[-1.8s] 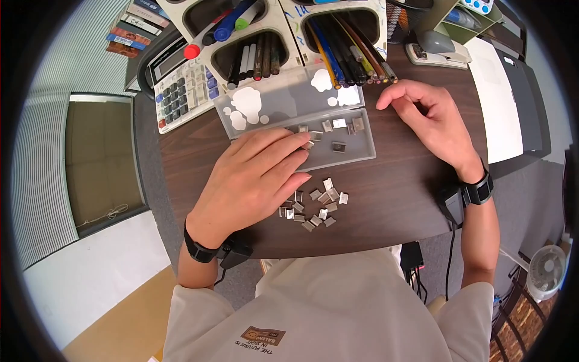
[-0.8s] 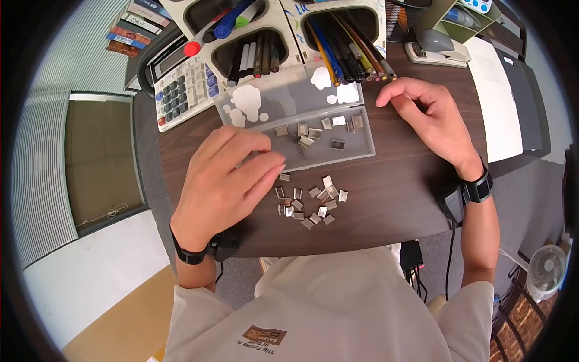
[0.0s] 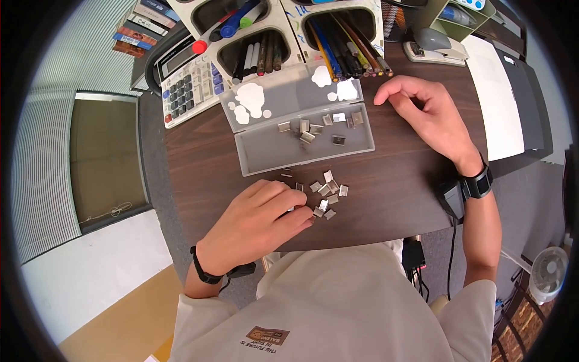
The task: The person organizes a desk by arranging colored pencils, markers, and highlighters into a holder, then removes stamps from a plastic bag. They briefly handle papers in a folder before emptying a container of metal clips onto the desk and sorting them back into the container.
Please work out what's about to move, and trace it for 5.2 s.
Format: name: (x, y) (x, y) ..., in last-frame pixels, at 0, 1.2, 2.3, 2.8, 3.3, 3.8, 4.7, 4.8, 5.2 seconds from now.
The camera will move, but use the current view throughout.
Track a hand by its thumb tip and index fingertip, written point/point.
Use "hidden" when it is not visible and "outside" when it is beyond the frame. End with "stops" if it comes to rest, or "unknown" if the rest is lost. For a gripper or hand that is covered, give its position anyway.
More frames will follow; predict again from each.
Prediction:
small metal clip: (328, 176) (328, 176) hidden hidden (279, 143) (279, 137) stops
small metal clip: (333, 186) (333, 186) (333, 186) (333, 186) (333, 186) (341, 187) (293, 139) stops
small metal clip: hidden hidden hidden hidden (309, 172) (309, 172) (309, 172) (309, 172) (296, 159)
left hand: (302, 225)/(306, 214) (267, 178)/(269, 167) (307, 194)/(326, 175) (316, 193)/(320, 184) (265, 153)/(268, 139) (328, 195)/(338, 177) (276, 157)/(282, 146) (287, 167)/(295, 157) (299, 184)/(308, 174)

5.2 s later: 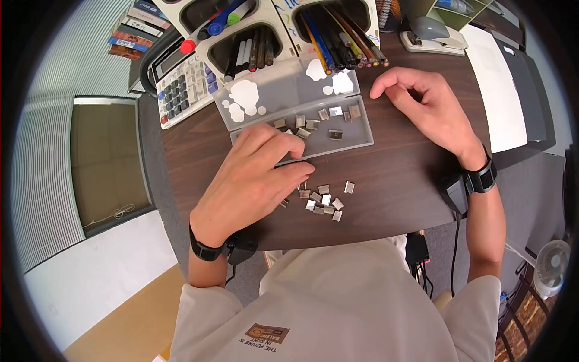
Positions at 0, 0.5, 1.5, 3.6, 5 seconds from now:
small metal clip: (293, 156) (276, 140) hidden (275, 144) (275, 144)
small metal clip: (302, 185) (302, 185) (303, 186) (263, 144) hidden
small metal clip: (292, 184) (292, 184) (292, 184) (292, 184) (268, 149)
left hand: (296, 180)/(305, 170) (271, 160)/(271, 151) (293, 195)/(298, 181) (251, 145)/(251, 136) (259, 159)/(257, 149)

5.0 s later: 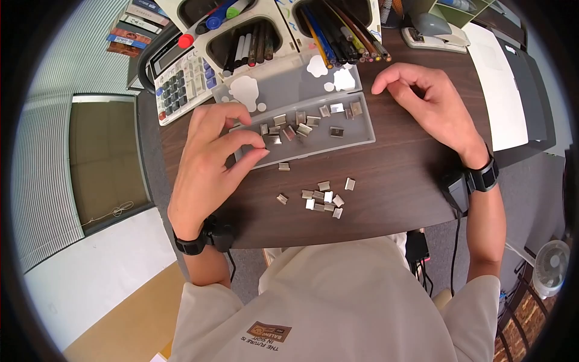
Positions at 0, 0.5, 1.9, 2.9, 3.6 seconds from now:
left hand: (258, 156)/(256, 145) (267, 169)/(268, 159) (274, 177)/(286, 167) (312, 198)/(329, 178) (319, 187)/(326, 180)

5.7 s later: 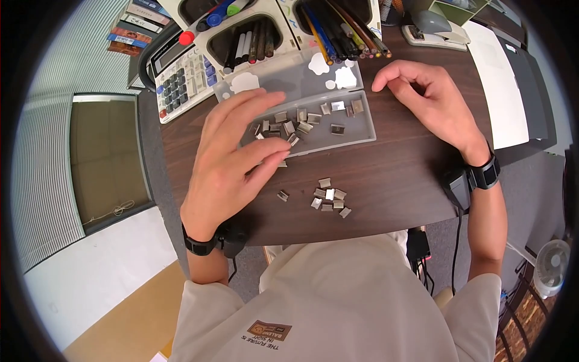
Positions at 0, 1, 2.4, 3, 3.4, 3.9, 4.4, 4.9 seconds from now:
small metal clip: (325, 183) (322, 180) (303, 140) (303, 140) (303, 140) (303, 140) hidden hidden
small metal clip: (283, 164) hidden hidden (283, 164) (294, 180) hidden hidden hidden
small metal clip: (283, 195) (283, 195) (283, 195) (283, 195) (284, 196) (299, 187) (290, 195) (290, 195)
left hand: (276, 157)/(281, 145) (312, 188)/(314, 173) (300, 218)/(304, 202) (276, 195)/(279, 170) (282, 201)/(285, 176) (289, 209)/(297, 197) (131, 104)/(155, 82) (131, 92)/(157, 80)

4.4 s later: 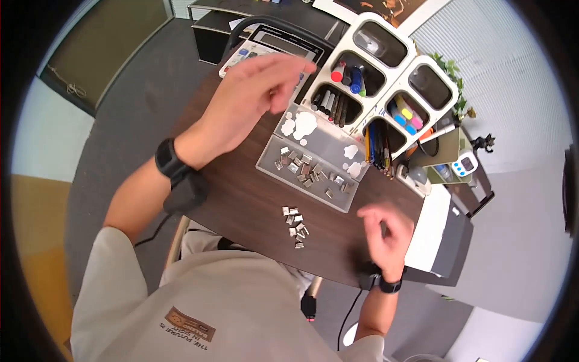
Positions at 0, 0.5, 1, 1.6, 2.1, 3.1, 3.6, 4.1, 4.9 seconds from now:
small metal clip: (299, 245) (299, 245) (299, 245) (302, 234) (304, 224) (302, 227) (300, 223) (320, 198) hidden
left hand: (294, 69)/(311, 78) (272, 46)/(287, 63) (268, 43)/(278, 62) (277, 52)/(287, 71) (272, 51)/(284, 69) stops
right hand: (365, 214)/(361, 215) outside (302, 256)/(292, 210) (304, 232)/(299, 208) (315, 226)/(315, 217) (313, 226)/(312, 217) (309, 225)/(306, 218) (322, 206)/(323, 199) (303, 219)/(304, 209)

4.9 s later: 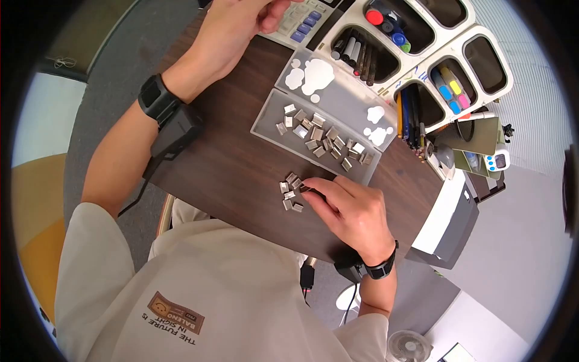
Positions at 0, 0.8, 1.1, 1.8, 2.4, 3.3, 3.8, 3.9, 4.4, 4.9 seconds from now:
small metal clip: (304, 188) (350, 157) hidden hidden hidden hidden hidden hidden hidden hidden
small metal clip: (289, 195) (289, 195) (289, 195) (289, 195) (289, 195) (289, 195) (285, 207) (289, 207) (364, 167) hidden
right hand: (310, 196)/(313, 185) (349, 168)/(354, 160) (308, 206)/(310, 197) (324, 196)/(329, 189) (326, 192)/(328, 183) (299, 206)/(297, 193) (296, 211)/(296, 206) (300, 209)/(302, 204) (371, 173)/(375, 165) (362, 175)/(362, 166)

